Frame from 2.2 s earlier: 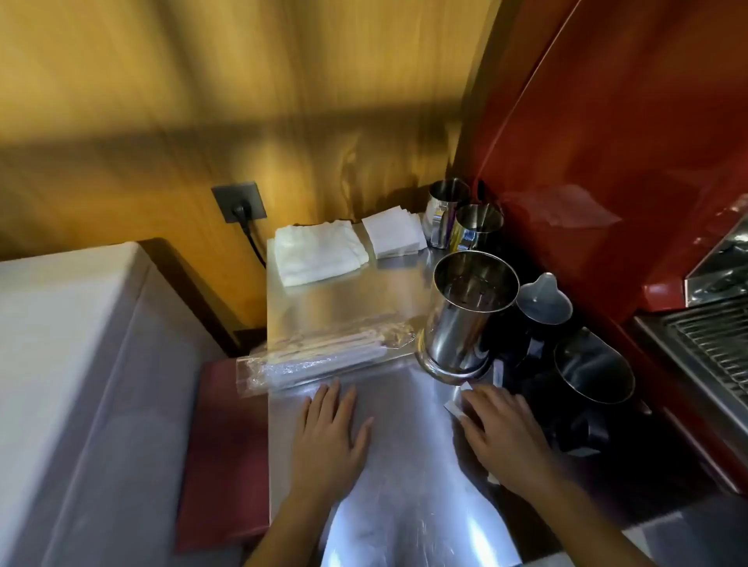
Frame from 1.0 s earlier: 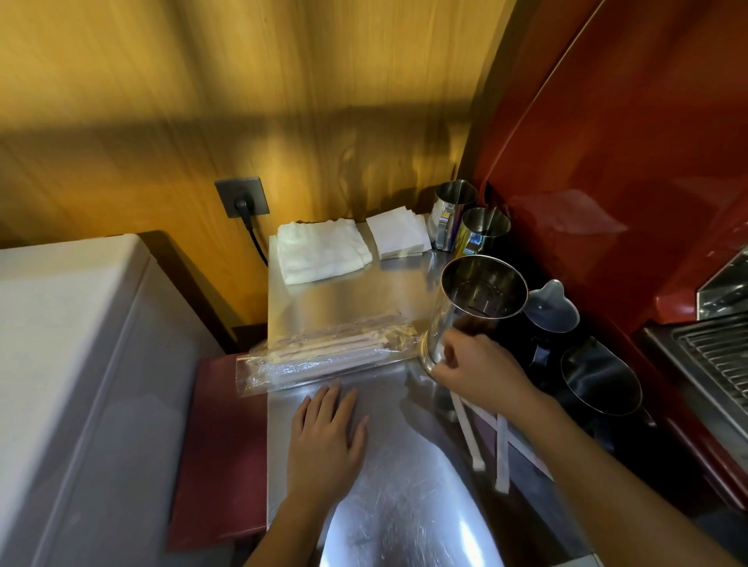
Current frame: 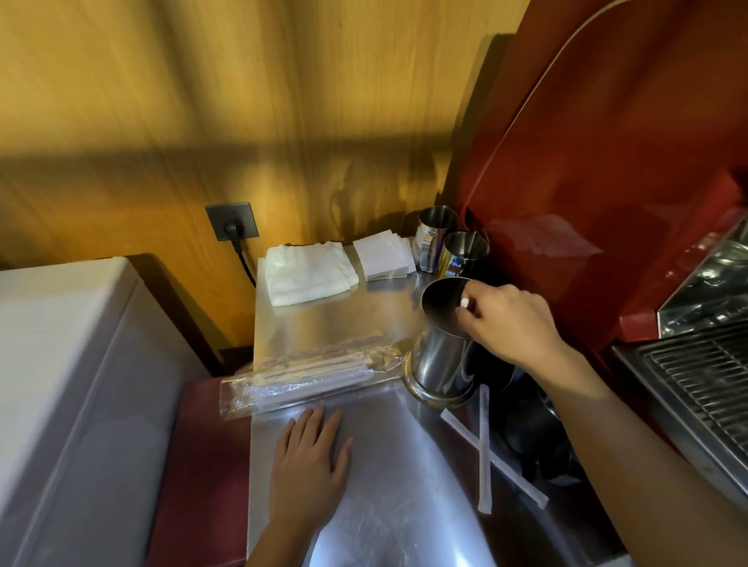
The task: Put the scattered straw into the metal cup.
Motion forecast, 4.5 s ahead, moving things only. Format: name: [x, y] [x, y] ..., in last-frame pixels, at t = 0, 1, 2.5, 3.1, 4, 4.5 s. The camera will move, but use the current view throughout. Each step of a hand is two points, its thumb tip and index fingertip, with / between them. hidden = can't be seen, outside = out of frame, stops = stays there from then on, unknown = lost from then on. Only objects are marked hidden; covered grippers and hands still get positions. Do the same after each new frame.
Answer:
white paper-wrapped straw: [464, 304] [475, 320] stops
pair of white paper-wrapped straws: [485, 451] [492, 414] [460, 477] [471, 503] [475, 276] [460, 311]
right hand: [457, 301]/[466, 295] [475, 433]/[472, 415] [430, 440]/[445, 440] [432, 459]/[424, 438] [463, 267]/[468, 271] [442, 281]/[450, 286]

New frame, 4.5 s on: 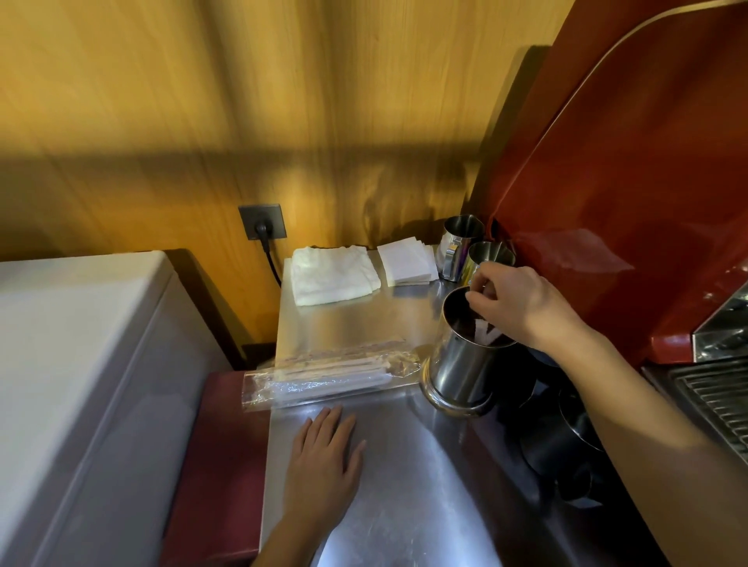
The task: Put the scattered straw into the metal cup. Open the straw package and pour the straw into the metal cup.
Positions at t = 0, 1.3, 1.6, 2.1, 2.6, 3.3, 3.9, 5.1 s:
clear plastic straw bag: [332, 375] [331, 379] [336, 385] [329, 403] [319, 406] [326, 407] [319, 386] [316, 392]
bundle of white wrapped straws: [331, 378] [332, 381] [336, 390] [331, 412] [337, 429] [339, 451] [347, 460] [323, 469]
left hand: [360, 446]/[352, 432] [318, 412]/[325, 399] [316, 424]/[323, 408] [324, 449]/[331, 422] [333, 438]/[330, 422] [358, 444]/[347, 413] [366, 472]/[353, 453] [310, 266]/[312, 271]
right hand: [465, 290]/[473, 295] [345, 384]/[347, 377] [338, 401]/[353, 387] [341, 387]/[343, 365] [337, 378]/[341, 379] [342, 363]/[351, 371] [347, 315]/[344, 321] [357, 319]/[364, 308]

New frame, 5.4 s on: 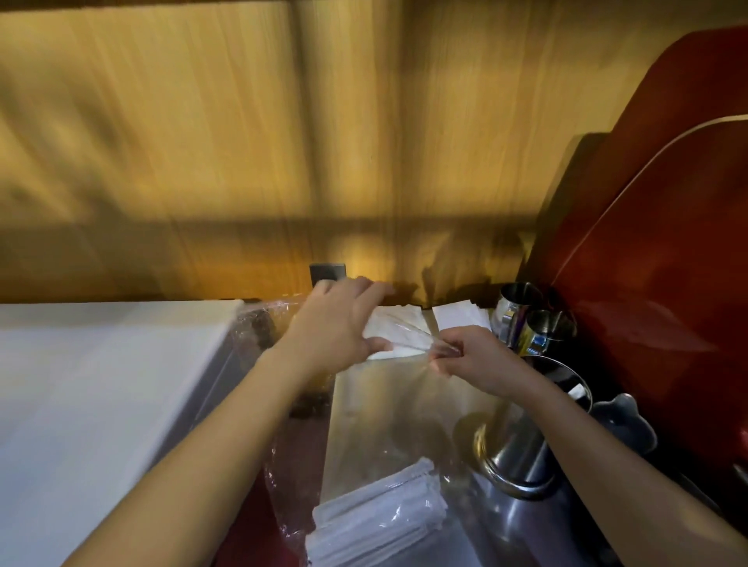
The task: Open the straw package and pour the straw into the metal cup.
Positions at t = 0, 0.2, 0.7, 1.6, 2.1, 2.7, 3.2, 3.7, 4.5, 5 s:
clear plastic straw bag: [365, 433] [361, 427] [352, 376] [357, 327] [363, 317] [363, 373] [368, 410] [372, 399] [359, 403] [354, 399]
bundle of white wrapped straws: [376, 514] [370, 510] [390, 444] [423, 411] [447, 385] [472, 428] [464, 429] [470, 432] [426, 432] [415, 454]
left hand: [392, 337]/[391, 286] [418, 340]/[420, 323] [393, 265]/[389, 281] [442, 285]/[451, 299] [413, 244]/[422, 257] [382, 292]/[381, 303] [446, 351]/[443, 348] [380, 332]/[375, 334] [321, 330]/[330, 338] [334, 327]/[339, 331]
right hand: [430, 361]/[434, 369] [420, 354]/[421, 363] [437, 373]/[437, 372] [462, 354]/[459, 354] [497, 354]/[496, 354] [515, 344]/[506, 353] [489, 361]/[483, 366] [500, 400]/[501, 399] [490, 346]/[488, 356] [516, 352]/[515, 360]

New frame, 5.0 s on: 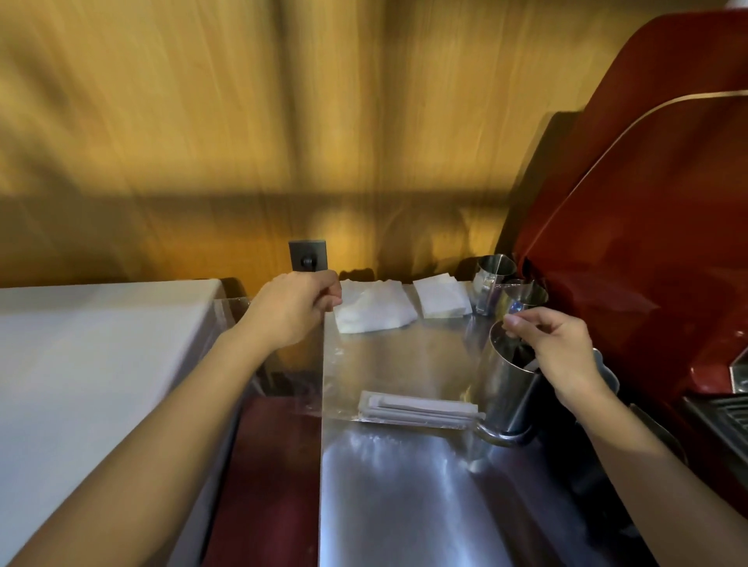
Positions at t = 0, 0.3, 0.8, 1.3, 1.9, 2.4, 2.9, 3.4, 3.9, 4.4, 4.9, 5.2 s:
clear plastic straw bag: [356, 365] [374, 362] [403, 365] [464, 304] [591, 253] [733, 237] outside outside [667, 237] [598, 246] [562, 220] [538, 226]
bundle of white wrapped straws: [418, 410] [419, 414] [434, 418] [493, 382] [588, 359] [724, 380] outside outside [674, 358] [602, 343] [579, 327] [570, 322]
left hand: [333, 296]/[339, 300] [392, 305]/[384, 285] [483, 309]/[474, 313] [527, 239]/[516, 243] [669, 150]/[649, 163] outside outside outside [625, 127]/[634, 135] [530, 139]/[536, 148] [467, 161]/[471, 167] [459, 186]/[454, 183]
right hand: [506, 313]/[506, 320] [506, 327]/[505, 333] [528, 344]/[529, 349] [564, 394]/[564, 395] [699, 388]/[706, 393] outside outside outside outside outside [710, 216]/[707, 224] [682, 189]/[675, 201]

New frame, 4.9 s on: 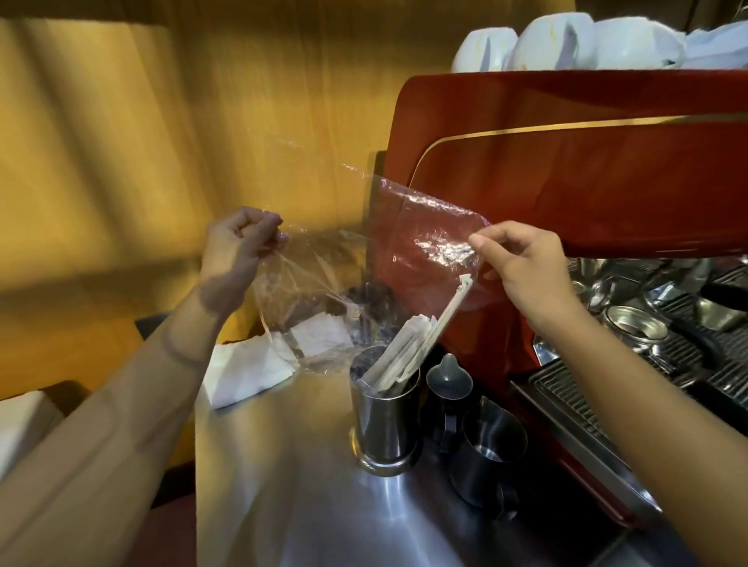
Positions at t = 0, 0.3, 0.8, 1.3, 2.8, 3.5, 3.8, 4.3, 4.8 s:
clear plastic straw bag: [368, 257] [352, 266] [338, 269] [342, 272] [327, 264] [331, 248] [331, 257] [348, 283] [372, 311]
bundle of white wrapped straws: [406, 351] [397, 346] [394, 340] [390, 347] [375, 350] [360, 370] [360, 370] [358, 375] [364, 381]
left hand: [276, 216]/[278, 222] [273, 241]/[269, 238] [271, 260]/[267, 256] [266, 274]/[262, 272] [259, 274]/[258, 274] [260, 285]/[257, 283] [266, 297]/[263, 296] [333, 344]/[324, 347] [361, 363]/[355, 363]
right hand: [471, 235]/[468, 243] [446, 217]/[444, 227] [436, 203]/[435, 216] [416, 275]/[418, 258] [412, 277]/[411, 274] [420, 254]/[418, 257] [421, 264]/[418, 269] [407, 300]/[406, 301] [412, 317]/[415, 324]

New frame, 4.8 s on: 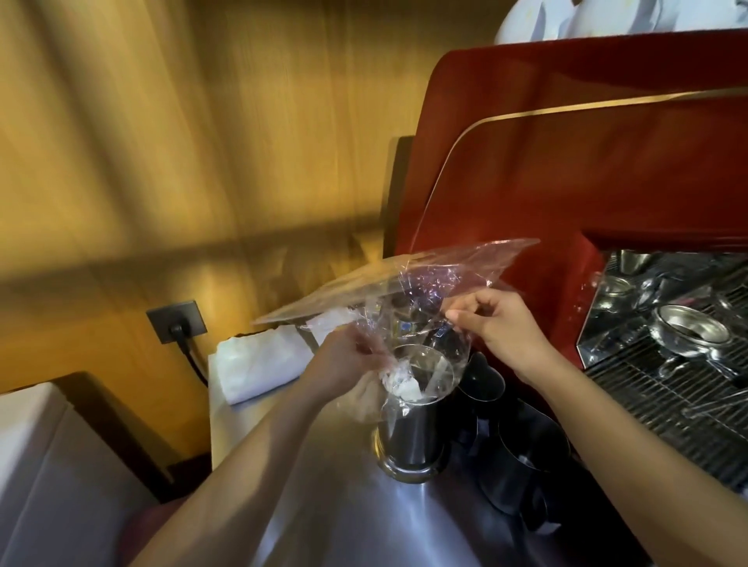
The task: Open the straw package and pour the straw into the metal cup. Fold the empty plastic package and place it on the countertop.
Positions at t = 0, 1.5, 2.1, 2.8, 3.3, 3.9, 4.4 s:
clear plastic straw bag: [403, 306] [293, 295] [261, 314] [273, 358] [281, 421] [271, 410] [260, 410]
left hand: [389, 361]/[384, 362] [175, 284]/[176, 299] [140, 341]/[135, 370] [122, 391]/[153, 385] [110, 378]/[154, 385] [170, 394]/[168, 361] [197, 361]/[234, 342]
right hand: [447, 314]/[452, 321] [388, 258]/[389, 259] [350, 291]/[349, 291] [369, 318]/[358, 319] [377, 327]/[359, 335] [353, 321]/[351, 318] [297, 359]/[281, 347]

